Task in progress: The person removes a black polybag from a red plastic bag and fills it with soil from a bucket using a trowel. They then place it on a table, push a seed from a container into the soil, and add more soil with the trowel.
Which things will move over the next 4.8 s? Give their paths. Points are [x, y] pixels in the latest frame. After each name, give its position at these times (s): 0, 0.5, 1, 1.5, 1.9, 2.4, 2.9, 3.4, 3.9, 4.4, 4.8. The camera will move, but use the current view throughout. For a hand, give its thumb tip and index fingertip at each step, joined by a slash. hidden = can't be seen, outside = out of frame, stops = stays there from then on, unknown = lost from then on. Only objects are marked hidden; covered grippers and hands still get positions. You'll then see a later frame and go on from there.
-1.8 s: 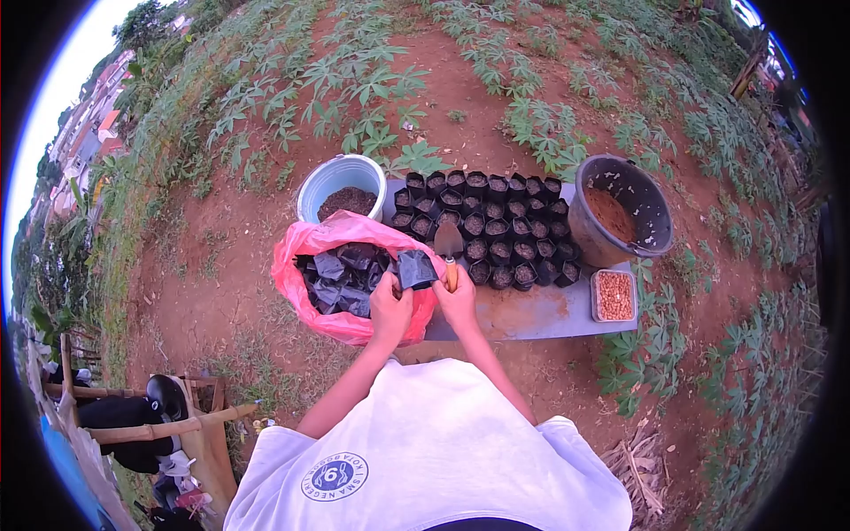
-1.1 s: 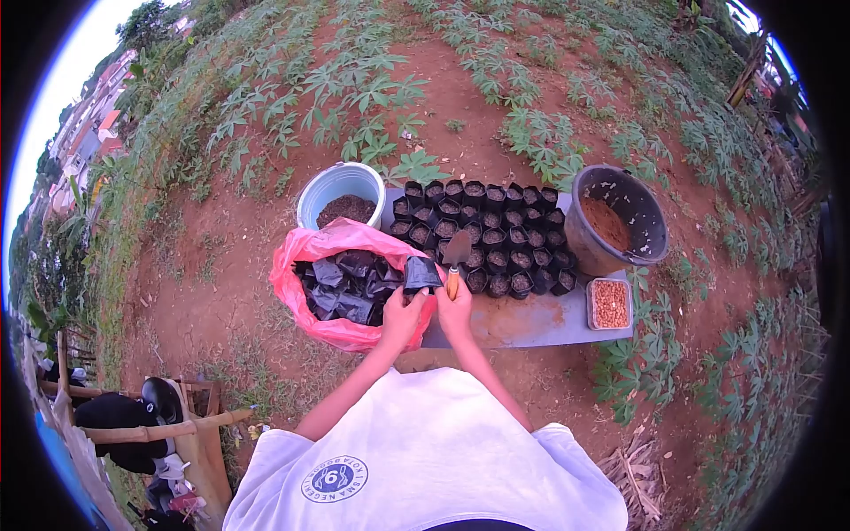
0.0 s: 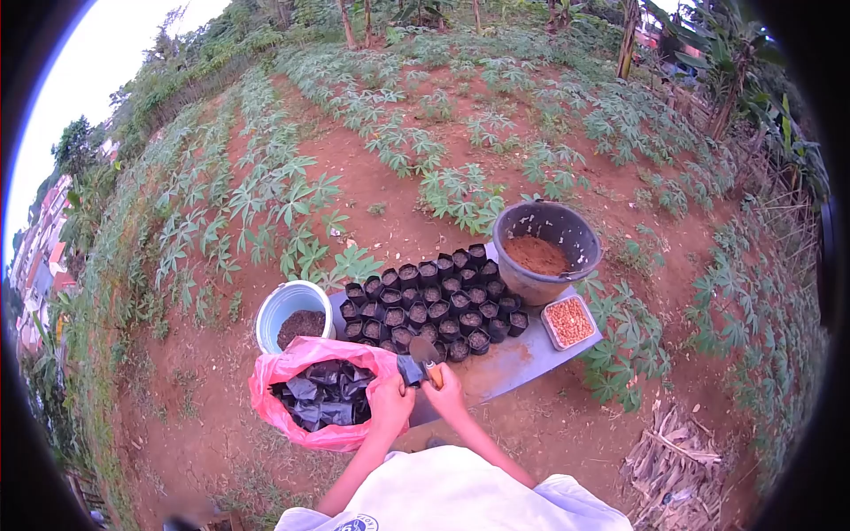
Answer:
small black polybag: [410, 370] [390, 393] [360, 406] [384, 400] [471, 382] [524, 389] [521, 394] [495, 384] [477, 394] [463, 393] [449, 398]
trowel with orange handle: [428, 360] [415, 377] [388, 393] [405, 389] [499, 361] [525, 376] [521, 376] [508, 361] [468, 376] [464, 375] [449, 385]
left hand: [408, 388]/[399, 392] [389, 410]/[381, 414] [357, 422]/[348, 425] [386, 414]/[388, 410] [467, 398]/[462, 404] [522, 398]/[520, 395] [512, 392]/[511, 390] [483, 399]/[476, 394] [472, 397]/[463, 393] [452, 399]/[447, 401] [437, 401]/[432, 400]
right hand: [424, 379]/[433, 378] [401, 399]/[408, 399] [376, 416]/[385, 414] [402, 411]/[413, 409] [488, 393]/[502, 388] [534, 389]/[541, 387] [529, 387]/[534, 386] [513, 383]/[521, 380] [479, 397]/[491, 384] [476, 388]/[486, 387] [458, 394]/[469, 390]

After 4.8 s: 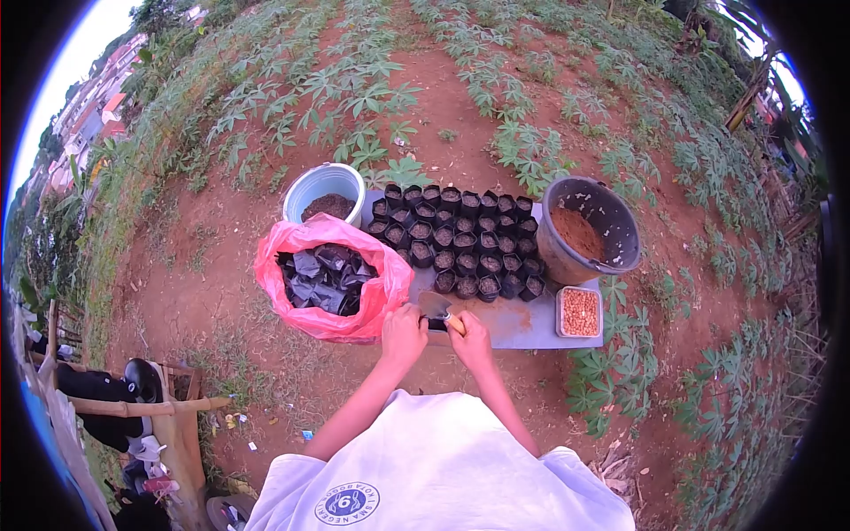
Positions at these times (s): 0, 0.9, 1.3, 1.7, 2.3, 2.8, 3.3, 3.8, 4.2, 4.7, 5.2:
small black polybag: [436, 323] [400, 297] [401, 293] [404, 301] [403, 293] [418, 305] [469, 299] [500, 309] [513, 319] [523, 303] [530, 313]
trowel with orange handle: [441, 311] [412, 282] [409, 272] [410, 280] [425, 279] [428, 283] [487, 285] [509, 290] [516, 297] [541, 275] [525, 287]
left hand: [423, 321]/[419, 318] [389, 304]/[380, 297] [388, 299]/[384, 291] [397, 301]/[391, 289] [390, 297]/[381, 290] [410, 301]/[405, 293] [459, 297]/[444, 296] [494, 311]/[484, 312] [507, 319]/[499, 319] [521, 313]/[507, 320] [520, 315]/[516, 308]
right hand: [445, 324]/[457, 324] [414, 296]/[423, 297] [402, 301]/[420, 289] [412, 298]/[423, 298] [418, 297]/[428, 300] [418, 302]/[434, 302] [481, 298]/[490, 306] [507, 311]/[517, 311] [521, 318]/[528, 316] [533, 301]/[537, 299] [532, 311]/[544, 306]

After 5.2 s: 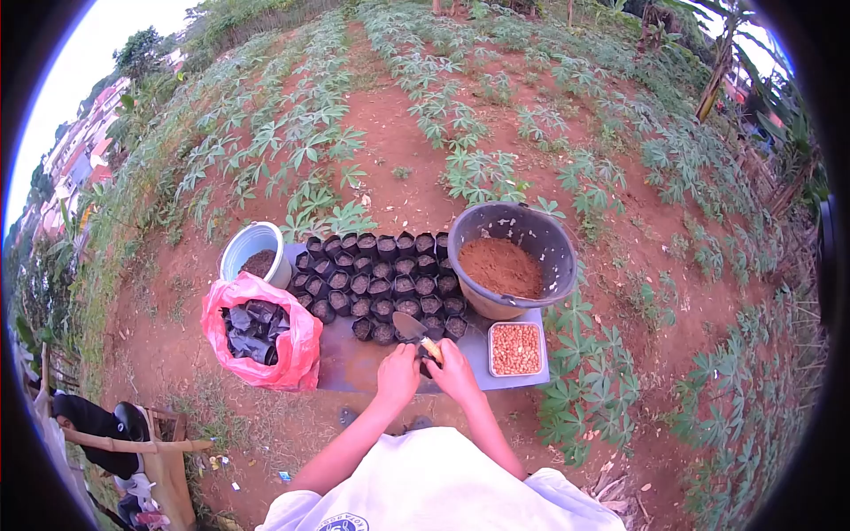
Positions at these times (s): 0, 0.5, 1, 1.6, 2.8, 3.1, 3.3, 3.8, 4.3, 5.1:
small black polybag: [426, 361] [426, 359] [424, 357] [423, 363] [415, 368] [407, 370] [396, 369] [393, 386] [412, 391] [456, 396]
trowel with orange handle: [417, 335] [428, 342] [432, 336] [422, 341] [429, 344] [420, 344] [408, 346] [412, 370] [426, 369] [480, 369]
left hand: [419, 362]/[411, 356] [417, 365]/[406, 368] [415, 360]/[406, 364] [420, 365]/[409, 362] [412, 377]/[398, 373] [393, 374]/[385, 369] [387, 373]/[379, 365] [383, 385]/[380, 379] [403, 389]/[397, 381] [444, 400]/[434, 397]
right hand: [427, 360]/[441, 353] [438, 359]/[451, 361] [435, 358]/[447, 358] [430, 367]/[440, 362] [425, 369]/[434, 367] [418, 374]/[431, 370] [406, 374]/[421, 373] [401, 388]/[413, 394] [419, 389]/[433, 395] [466, 391]/[475, 396]

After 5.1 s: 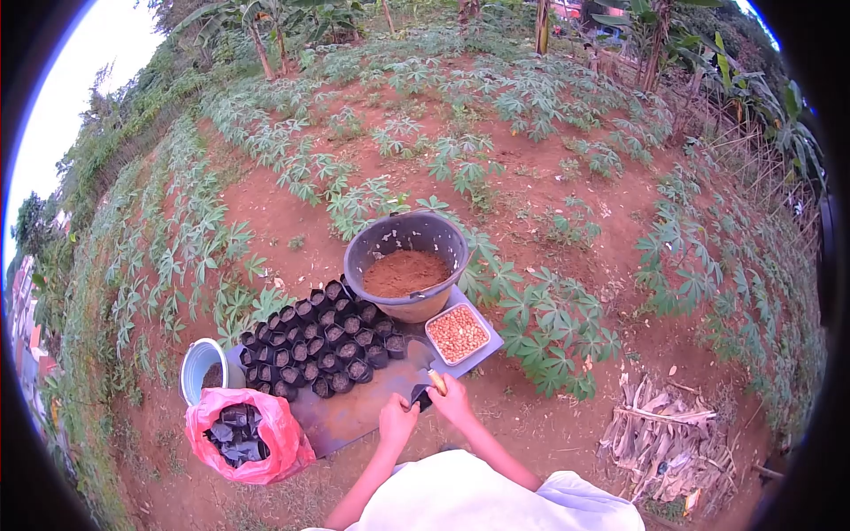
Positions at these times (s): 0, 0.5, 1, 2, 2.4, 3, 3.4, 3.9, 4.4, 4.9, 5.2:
small black polybag: [421, 397] [422, 395] [409, 397] [327, 355] [309, 361] [341, 331] [394, 299] [406, 300] [398, 293] [401, 290] [408, 290]
trowel with orange handle: [426, 364] [417, 374] [420, 377] [345, 340] [333, 357] [351, 335] [411, 286] [409, 288] [409, 276] [415, 270] [419, 265]
left hand: [414, 405]/[403, 407] [419, 403]/[408, 400] [403, 414]/[392, 413] [325, 370]/[315, 375] [306, 377]/[296, 376] [330, 344]/[325, 343] [385, 316]/[377, 313] [408, 298]/[394, 295] [395, 308]/[386, 305] [397, 309]/[383, 300] [404, 304]/[390, 298]
right hand: [427, 388]/[438, 388] [428, 394]/[441, 387] [423, 398]/[434, 397] [339, 367]/[349, 365] [327, 372]/[334, 372] [361, 340]/[363, 339] [413, 309]/[420, 297] [415, 294]/[421, 289] [416, 292]/[422, 286] [419, 288]/[424, 283] [428, 285]/[434, 280]

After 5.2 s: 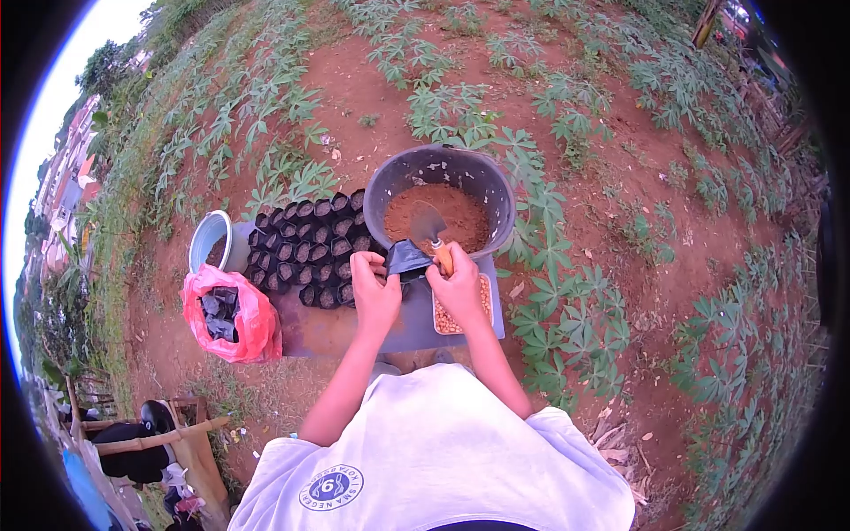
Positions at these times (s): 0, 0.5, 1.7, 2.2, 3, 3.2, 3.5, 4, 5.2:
small black polybag: [406, 260] [402, 260] [345, 242] [328, 226] [350, 238] [356, 243] [363, 246] hidden [353, 238]
trowel with orange handle: [433, 236] [426, 242] [421, 214] [418, 216] [420, 210] [421, 210] [421, 204] [419, 211] [424, 220]
left hand: [396, 273]/[381, 262] [406, 270]/[393, 273] [330, 236]/[347, 228] [315, 218]/[333, 215] [335, 227]/[349, 227] [341, 232]/[355, 232] [348, 236]/[361, 237] unknown
right hand: [432, 264]/[441, 262] [425, 266]/[433, 265] [439, 227]/[444, 223] [437, 223]/[441, 219] [441, 216]/[442, 215] [443, 215]/[442, 213] [441, 204]/[442, 202] [443, 209]/[440, 208] [446, 221]/[444, 222]

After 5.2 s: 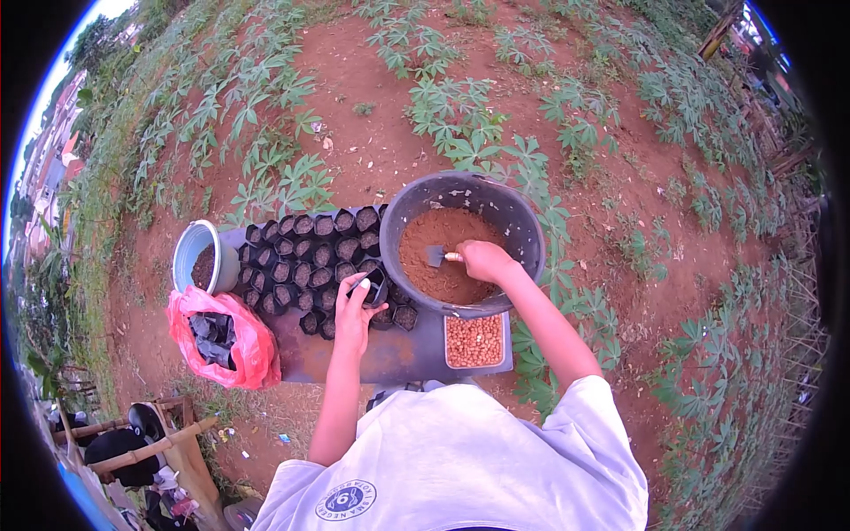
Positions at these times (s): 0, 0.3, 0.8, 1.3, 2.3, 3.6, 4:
small black polybag: [373, 287] [369, 285] [377, 264] [404, 254] [448, 261] [376, 270] [354, 279]
trowel with orange handle: [445, 256] [448, 253] [467, 244] [478, 244] [481, 264] [455, 247] [440, 245]
left hand: [362, 281]/[366, 274] [360, 282]/[361, 271] [372, 262]/[374, 245] [404, 256]/[396, 236] [451, 263]/[438, 240] [349, 264]/[373, 255] [325, 273]/[346, 263]
right hand: [469, 260]/[465, 260] [474, 259]/[471, 257] [506, 250]/[502, 248] [519, 252]/[505, 244] [516, 269]/[512, 266] [480, 255]/[476, 244] [466, 256]/[459, 241]

